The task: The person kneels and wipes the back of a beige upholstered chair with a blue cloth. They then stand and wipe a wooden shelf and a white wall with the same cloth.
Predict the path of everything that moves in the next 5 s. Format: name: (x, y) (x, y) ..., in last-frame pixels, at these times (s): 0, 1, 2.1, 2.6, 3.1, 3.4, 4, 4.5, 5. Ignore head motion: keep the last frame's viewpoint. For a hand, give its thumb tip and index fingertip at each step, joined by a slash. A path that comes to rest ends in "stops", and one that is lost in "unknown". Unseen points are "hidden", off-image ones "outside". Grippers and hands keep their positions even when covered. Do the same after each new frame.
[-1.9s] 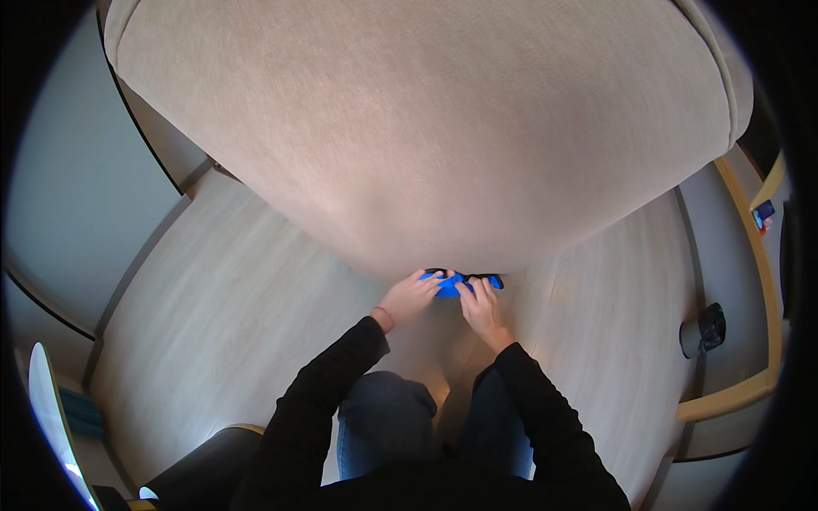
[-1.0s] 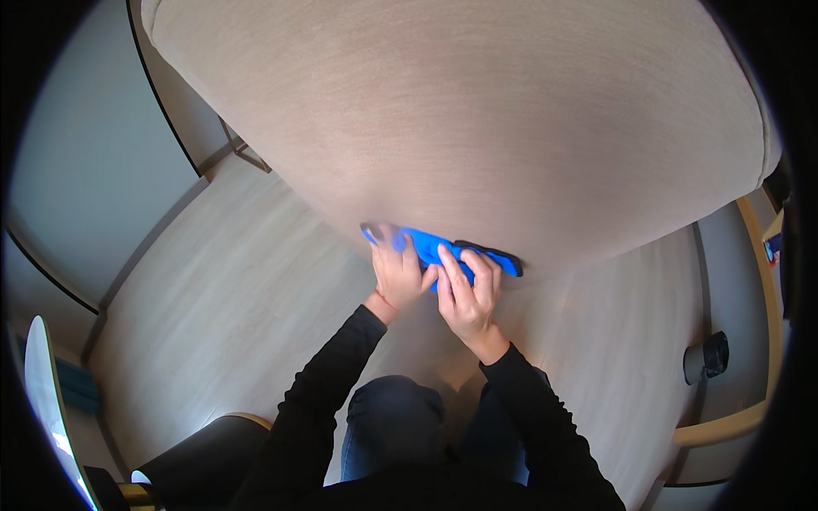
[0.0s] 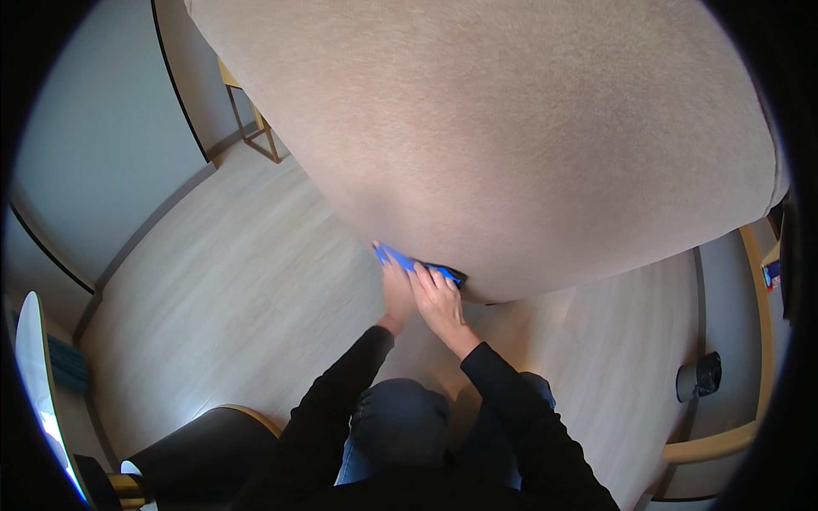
blue cloth with black trim: (413, 264) (455, 192) (647, 94) (657, 204) (602, 252) (634, 224) (547, 276) (522, 281) (538, 263)
left hand: (421, 268)/(387, 243) (466, 218)/(443, 169) (636, 122)/(610, 27) (651, 224)/(651, 178) (580, 268)/(587, 250) (616, 241)/(621, 214) (526, 294)/(532, 279) (500, 299)/(503, 285) (520, 274)/(525, 253)
right hand: (419, 285)/(413, 269) (458, 208)/(454, 192) (685, 154)/(681, 117) (660, 216)/(678, 212) (608, 253)/(619, 249) (645, 222)/(659, 217) (552, 286)/(558, 273) (525, 290)/(529, 282) (541, 267)/(551, 259)

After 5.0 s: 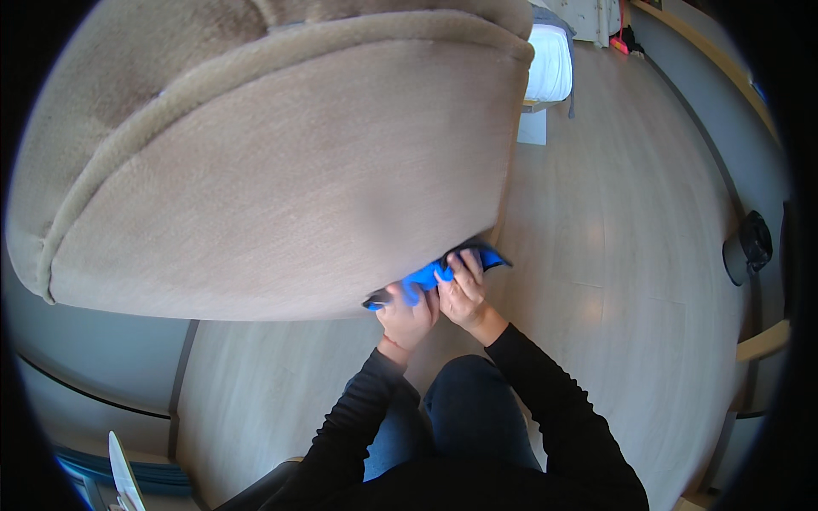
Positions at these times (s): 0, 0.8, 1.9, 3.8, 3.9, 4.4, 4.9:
blue cloth with black trim: (429, 275) (424, 291) (368, 274) (387, 291) (400, 270) (457, 207) (251, 201)
left hand: (426, 288)/(408, 274) (415, 304)/(410, 294) (389, 286)/(342, 271) (408, 286)/(373, 275) (414, 275)/(382, 257) (459, 239)/(449, 220) (276, 208)/(221, 189)
right hand: (434, 277)/(434, 268) (427, 295)/(424, 291) (381, 281)/(374, 271) (396, 285)/(405, 283) (402, 262)/(418, 255) (465, 210)/(455, 202) (281, 198)/(254, 191)

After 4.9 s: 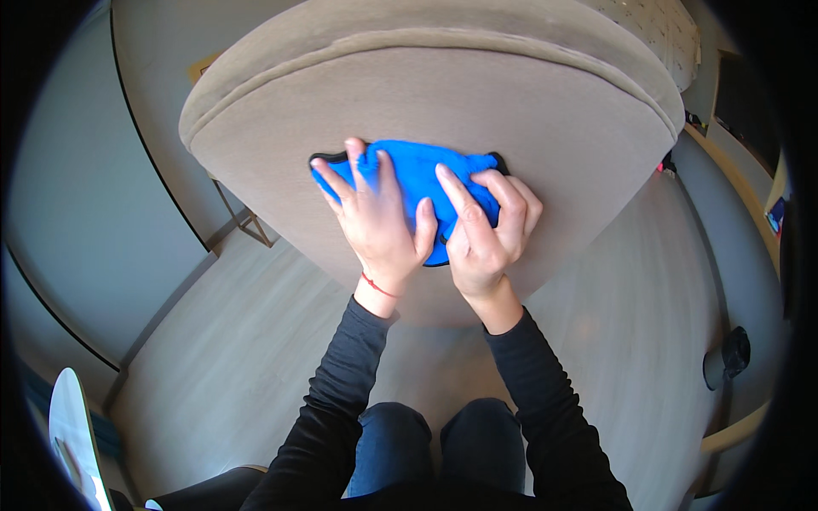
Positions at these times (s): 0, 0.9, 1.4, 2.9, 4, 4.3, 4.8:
blue cloth with black trim: (419, 188) (329, 102) (330, 223) (451, 300) (323, 205) (242, 161) (353, 280)
left hand: (430, 207)/(381, 160) (374, 129)/(288, 79) (354, 228)/(301, 196) (449, 311)/(437, 296) (335, 237)/(323, 188) (258, 181)/(214, 148) (368, 292)/(334, 264)
right hand: (456, 201)/(446, 181) (382, 112)/(353, 82) (347, 241)/(331, 221) (453, 301)/(450, 302) (334, 235)/(313, 212) (238, 189)/(229, 171) (363, 296)/(353, 286)

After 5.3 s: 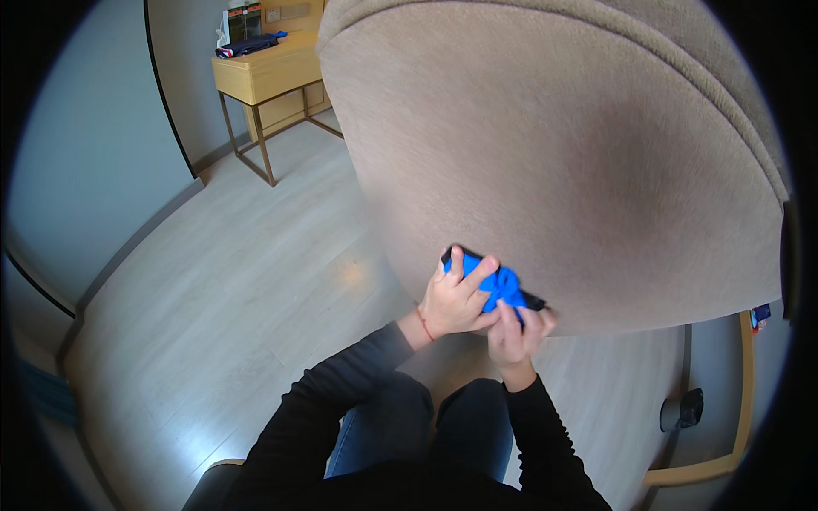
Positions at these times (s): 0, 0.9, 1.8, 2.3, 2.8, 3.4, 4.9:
blue cloth with black trim: (496, 285) (474, 321) (474, 256) (443, 260) (385, 123) (419, 272) (453, 289)
left hand: (500, 304)/(489, 281) (447, 325)/(451, 316) (482, 261)/(447, 223) (448, 268)/(424, 234) (411, 141)/(340, 92) (431, 276)/(399, 238) (455, 306)/(443, 271)
right hand: (506, 309)/(498, 301) (494, 338)/(487, 330) (486, 279)/(480, 265) (449, 286)/(438, 268) (385, 180)/(364, 151) (442, 299)/(433, 277) (466, 307)/(460, 293)

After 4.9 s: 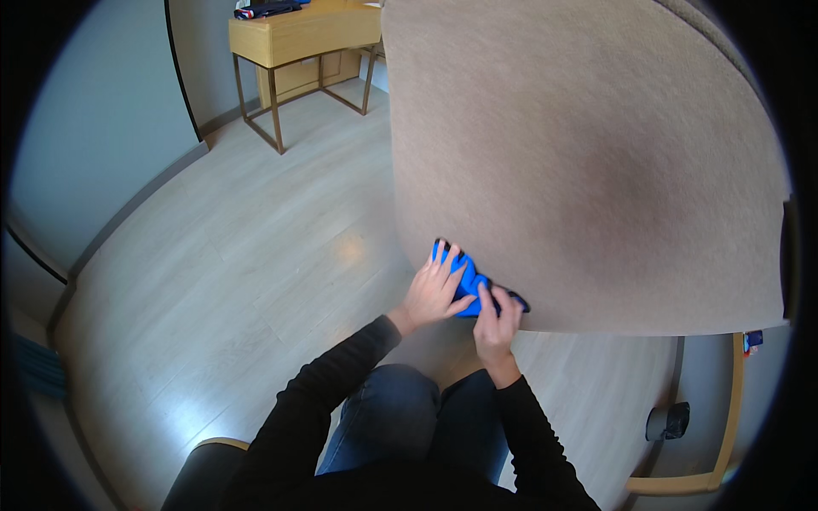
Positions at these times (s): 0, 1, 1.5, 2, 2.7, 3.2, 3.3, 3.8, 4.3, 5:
blue cloth with black trim: (473, 281) (485, 239) (457, 191) (424, 241) (419, 199) (465, 93) (453, 139) (624, 157) (597, 247) (722, 202)
left hand: (472, 298)/(463, 260) (493, 250)/(467, 204) (472, 186)/(413, 134) (439, 254)/(420, 228) (434, 201)/(413, 171) (481, 102)/(412, 28) (474, 137)/(416, 71) (616, 184)/(613, 98) (594, 265)/(590, 199) (716, 232)/(727, 111)
right hand: (485, 301)/(482, 285) (489, 264)/(487, 257) (464, 228)/(455, 210) (423, 271)/(426, 245) (422, 237)/(411, 206) (484, 160)/(474, 119) (462, 193)/(453, 160) (639, 208)/(660, 182) (620, 278)/(629, 261) (748, 256)/(772, 240)

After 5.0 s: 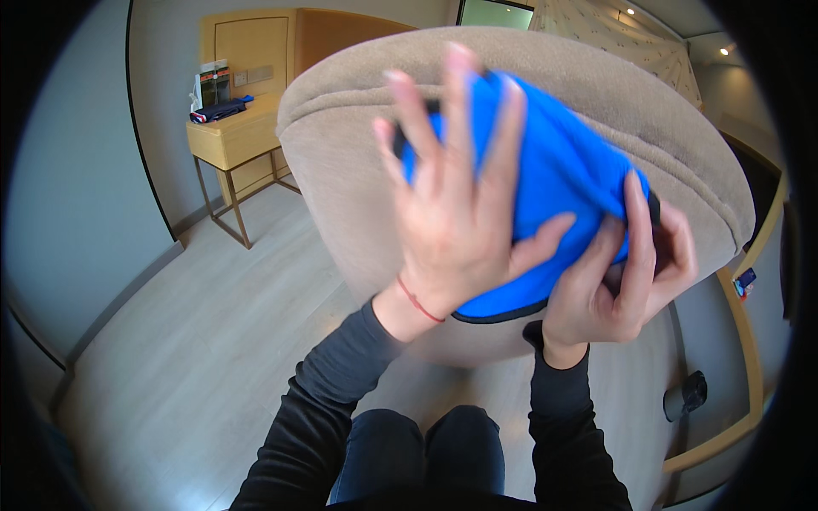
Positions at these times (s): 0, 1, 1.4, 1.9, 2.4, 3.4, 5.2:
blue cloth with black trim: (543, 185) (494, 312) (469, 337) (439, 338) (436, 313) (385, 288) (367, 298)
left hand: (559, 212)/(508, 109) (486, 326)/(473, 314) (468, 339)/(456, 312) (440, 355)/(431, 327) (443, 327)/(431, 300) (404, 280)/(354, 248) (374, 304)/(338, 262)
right hand: (613, 212)/(621, 182) (503, 314)/(499, 314) (489, 336)/(487, 334) (454, 345)/(446, 338) (449, 322)/(439, 316) (405, 308)/(397, 292) (419, 338)/(431, 320)

